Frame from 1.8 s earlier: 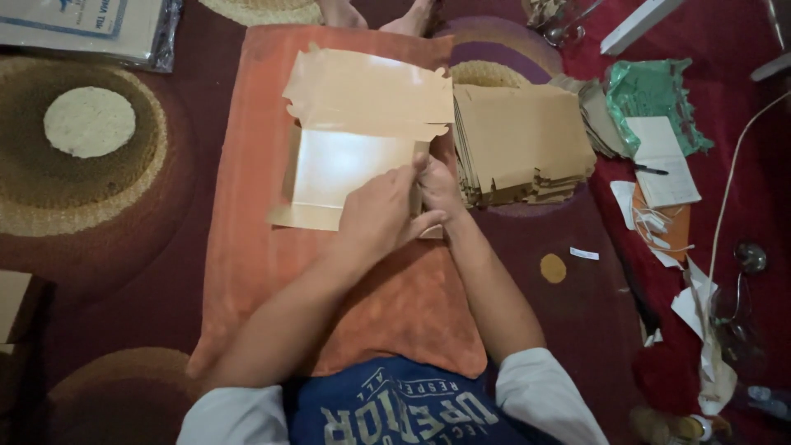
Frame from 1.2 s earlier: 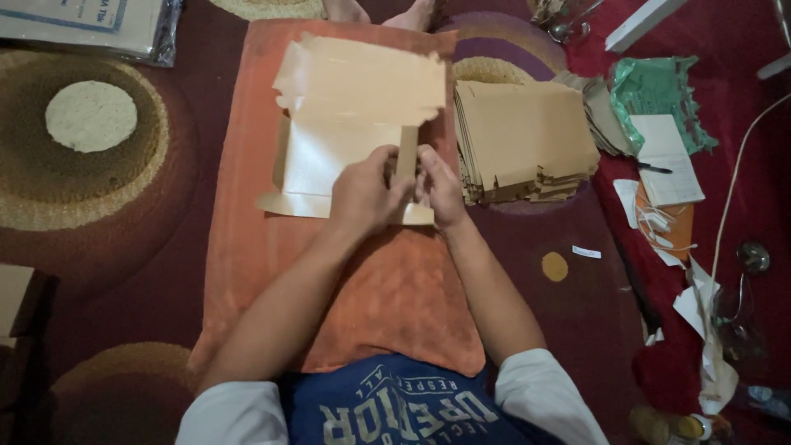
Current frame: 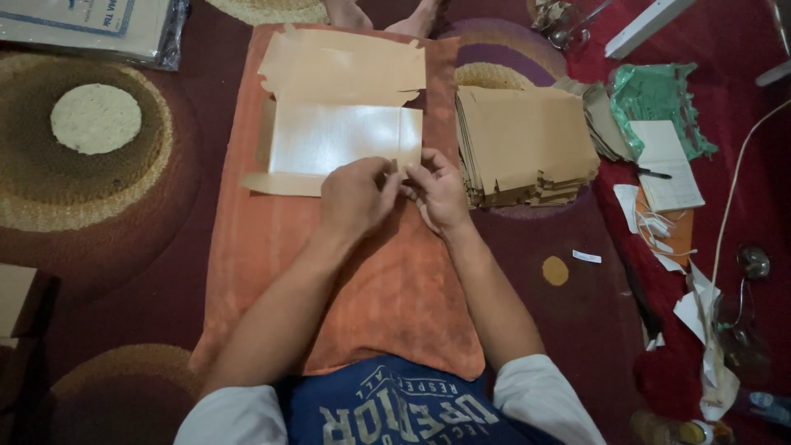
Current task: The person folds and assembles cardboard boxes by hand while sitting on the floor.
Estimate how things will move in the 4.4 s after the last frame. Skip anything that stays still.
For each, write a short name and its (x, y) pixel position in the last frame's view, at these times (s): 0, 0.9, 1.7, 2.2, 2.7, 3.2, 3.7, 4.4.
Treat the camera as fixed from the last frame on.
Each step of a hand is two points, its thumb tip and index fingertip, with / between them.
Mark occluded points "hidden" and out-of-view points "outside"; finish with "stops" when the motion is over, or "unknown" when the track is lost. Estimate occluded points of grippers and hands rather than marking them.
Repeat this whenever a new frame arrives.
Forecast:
left hand: (396, 178)/(391, 173) (396, 195)/(399, 178) (392, 180)/(389, 182) stops
right hand: (408, 163)/(412, 157) (409, 167)/(417, 160) (403, 177)/(416, 168) stops

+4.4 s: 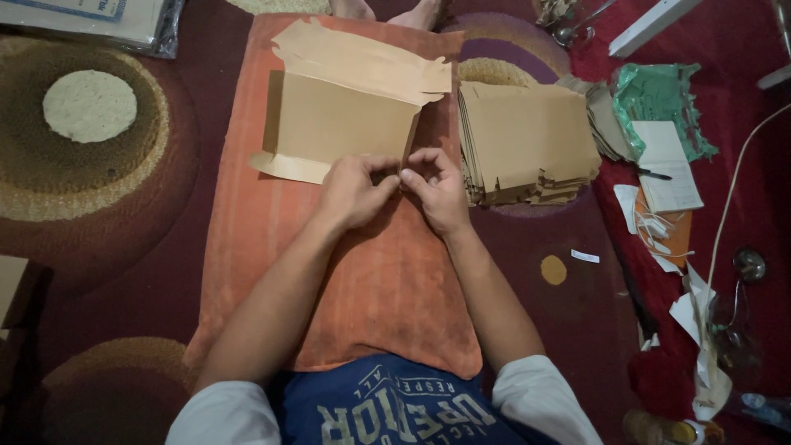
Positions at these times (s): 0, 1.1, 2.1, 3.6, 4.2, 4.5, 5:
brown die-cut cardboard box: (352, 96) (354, 96) (368, 87) (359, 93) (390, 83) (395, 79) (385, 84)
left hand: (399, 178)/(403, 162) (386, 170)/(386, 171) (357, 169)/(354, 168) (368, 167)/(361, 173) (382, 175)/(381, 168) (393, 180)/(389, 167) (389, 180)/(384, 163)
right hand: (404, 170)/(412, 156) (401, 178)/(422, 144) (430, 159)/(476, 135) (394, 179)/(398, 185) (396, 171)/(400, 165) stops

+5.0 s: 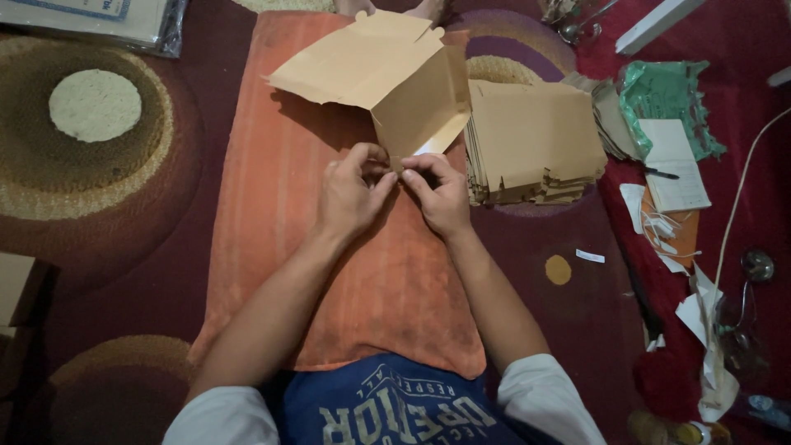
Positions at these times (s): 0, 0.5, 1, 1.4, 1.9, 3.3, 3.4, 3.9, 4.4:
left hand: (393, 179)/(388, 161) (392, 175)/(385, 156) (392, 178)/(384, 164) (397, 179)/(390, 168) (403, 183)/(403, 175) (404, 186)/(402, 179) (405, 188)/(405, 179) (406, 183)/(403, 179) (404, 179)/(402, 173)

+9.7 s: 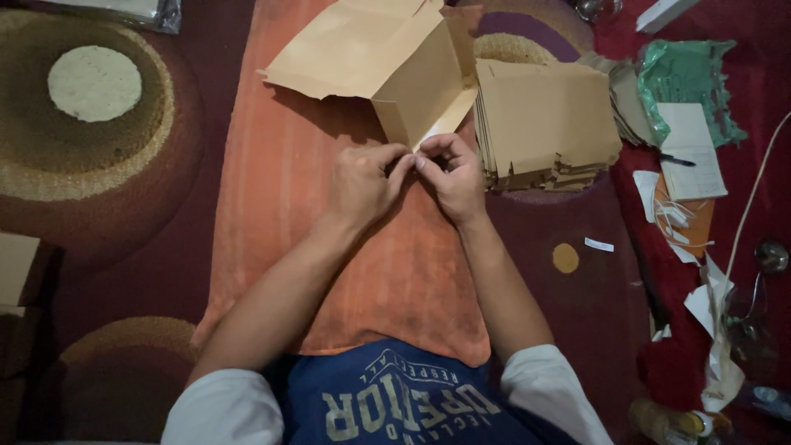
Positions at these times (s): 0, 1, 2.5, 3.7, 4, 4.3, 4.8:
brown die-cut cardboard box: (391, 63) (385, 58) (357, 79) stops
left hand: (412, 158)/(414, 157) (410, 158)/(404, 145) (399, 153)/(397, 151) (400, 154)/(396, 150) (400, 155)/(396, 151) (400, 154)/(395, 151) (396, 165)/(401, 166)
right hand: (419, 160)/(426, 144) (408, 160)/(410, 155) (399, 166)/(412, 166) (403, 163)/(411, 164) (403, 164)/(411, 165) (402, 164)/(410, 165) (467, 145)/(473, 127)

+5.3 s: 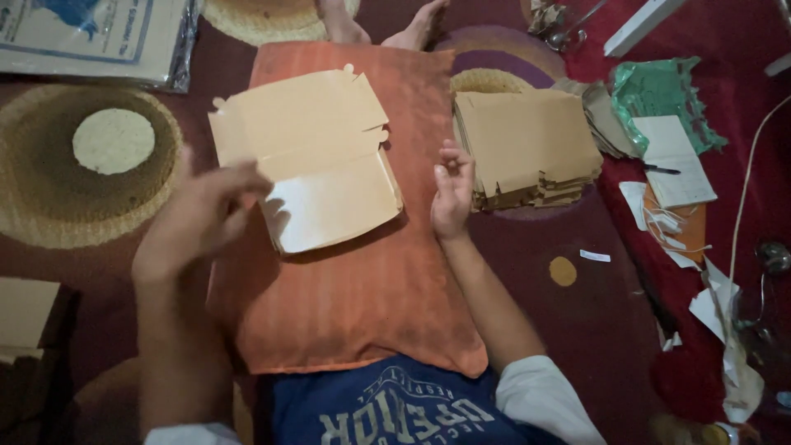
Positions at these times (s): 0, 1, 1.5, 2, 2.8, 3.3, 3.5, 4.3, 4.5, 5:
brown die-cut cardboard box: (315, 162) (363, 120) (366, 115) (399, 107) (402, 115) (390, 115) (390, 115) (400, 115) (397, 115) (392, 115)
left hand: (246, 206)/(268, 196) (292, 161)/(297, 166) (375, 182)/(373, 168) (372, 87)/(370, 87) (368, 134)/(377, 132) (350, 122)/(342, 103) (355, 124)/(344, 96) (360, 130)/(370, 116) (355, 129)/(362, 111) (350, 128)/(348, 103)
right hand: (439, 168)/(444, 155) (397, 187)/(404, 165) (406, 163)/(404, 159) (385, 122)/(383, 120) (376, 145)/(380, 149) (375, 143)/(382, 148) (375, 143)/(381, 148) stops

